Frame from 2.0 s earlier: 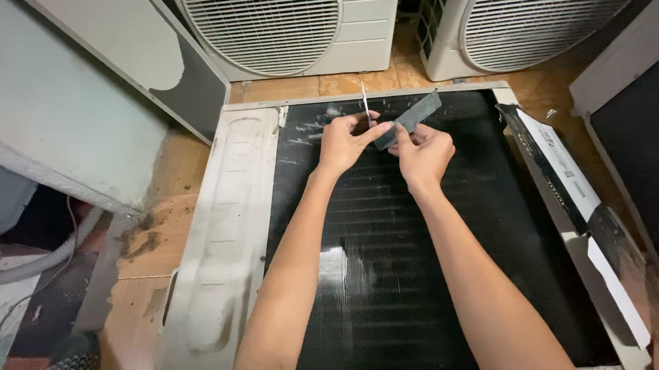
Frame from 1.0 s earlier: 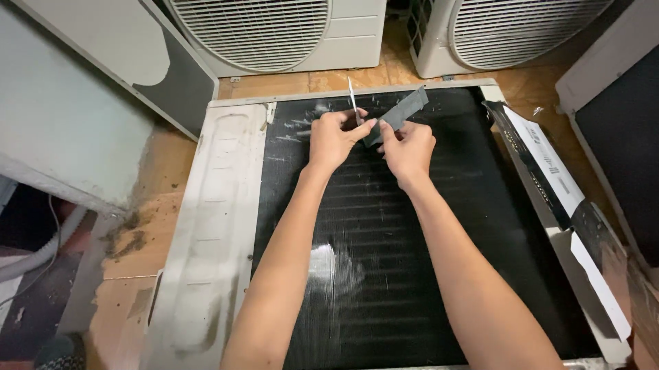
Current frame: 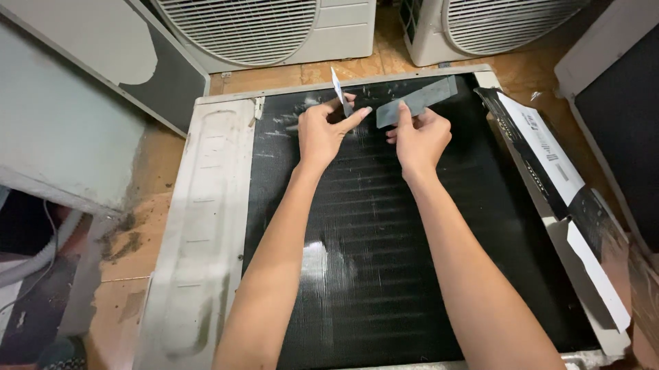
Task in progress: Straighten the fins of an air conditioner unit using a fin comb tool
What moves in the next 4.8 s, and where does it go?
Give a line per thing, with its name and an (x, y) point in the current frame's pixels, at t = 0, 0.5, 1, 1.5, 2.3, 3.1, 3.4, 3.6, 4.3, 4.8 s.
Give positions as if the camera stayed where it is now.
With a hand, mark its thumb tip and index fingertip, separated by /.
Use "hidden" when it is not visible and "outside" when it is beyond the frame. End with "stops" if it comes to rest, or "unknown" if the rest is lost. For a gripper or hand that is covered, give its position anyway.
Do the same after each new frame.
grey flat metal strip: (417, 102) (415, 103) (390, 108) (388, 109) (388, 110) (428, 101) (423, 103) (421, 103) stops
right hand: (402, 107)/(395, 122) (399, 108)/(393, 123) (378, 117)/(377, 130) (375, 119)/(377, 132) (372, 120)/(373, 136) (412, 104)/(407, 116) (406, 106)/(401, 119) (405, 108)/(400, 121) (404, 108)/(398, 124) (402, 108)/(395, 126)

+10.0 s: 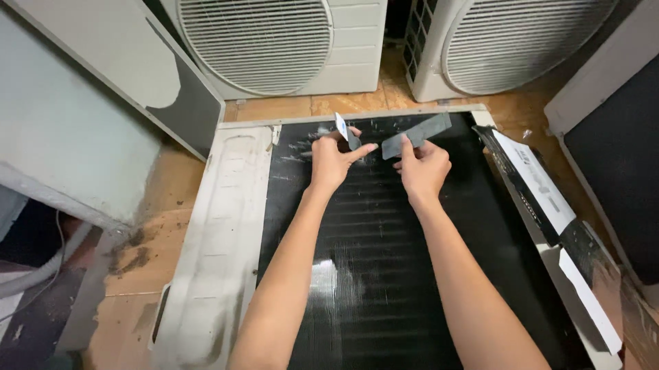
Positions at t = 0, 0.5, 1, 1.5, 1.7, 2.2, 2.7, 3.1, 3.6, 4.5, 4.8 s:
grey flat metal strip: (416, 136) (415, 137) (415, 137) (413, 137) (413, 137) (410, 136) (394, 143) (393, 144) (384, 138) (391, 142) (380, 135)
left hand: (372, 148)/(357, 138) (372, 150)/(359, 140) (374, 148)/(358, 138) (375, 149)/(357, 139) (375, 150)/(358, 140) (378, 146)/(361, 141) (365, 125)/(364, 137) stops
right hand: (402, 138)/(398, 157) (403, 139)/(398, 156) (401, 139)/(399, 159) (401, 140)/(398, 156) (400, 140)/(397, 157) (395, 140)/(392, 154) (382, 150)/(382, 166) (383, 151)/(382, 167) (374, 148)/(379, 170) stops

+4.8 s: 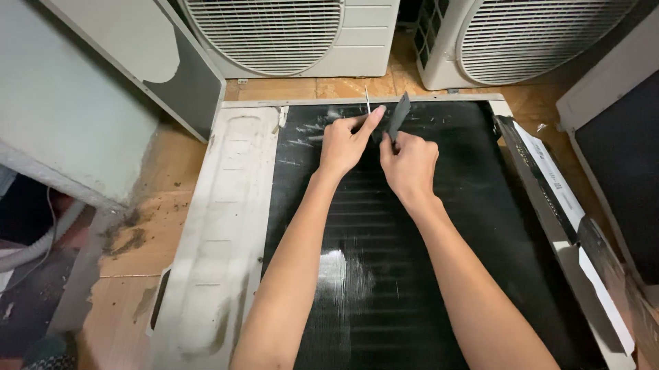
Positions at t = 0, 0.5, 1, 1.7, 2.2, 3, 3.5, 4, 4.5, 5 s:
grey flat metal strip: (396, 121) (406, 124) (425, 126) (421, 125) (428, 124) (427, 124) (428, 123) (427, 123) (414, 131) (418, 130)
left hand: (385, 111)/(377, 120) (382, 110)/(375, 119) (385, 109)/(379, 118) (388, 132)/(382, 112) (383, 120)/(376, 100) (390, 128)/(382, 105) (394, 137)/(387, 116) (391, 145)/(384, 116) (387, 143)/(379, 112) (387, 138)/(377, 109)
right hand: (391, 135)/(397, 160) (393, 131)/(396, 156) (412, 132)/(406, 146) (407, 130)/(403, 145) (410, 128)/(405, 140) (412, 127)/(408, 135) (414, 127)/(410, 136) (414, 128)/(410, 137) (399, 136)/(398, 154) (405, 135)/(401, 150)

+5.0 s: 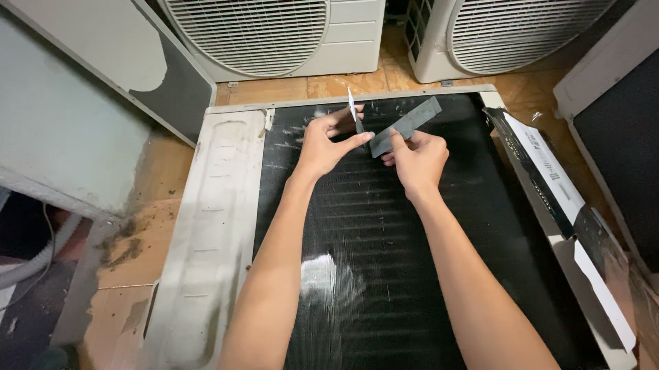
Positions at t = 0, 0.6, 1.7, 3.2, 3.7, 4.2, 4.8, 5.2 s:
thin metal blade with white label: (355, 113) (359, 117) (345, 100) (342, 99) (352, 109) (350, 108) (355, 107) (356, 111)
left hand: (372, 136)/(362, 107) (376, 139)/(366, 109) (368, 120)/(354, 99) (367, 117)/(350, 94) (370, 124)/(358, 100) (368, 122)/(356, 98) (371, 124)/(358, 104) (372, 126)/(362, 102)
right hand: (392, 133)/(389, 148) (392, 132)/(388, 145) (397, 131)/(393, 139) (400, 128)/(395, 139) (401, 129)/(397, 138) (400, 128)/(395, 138) stops

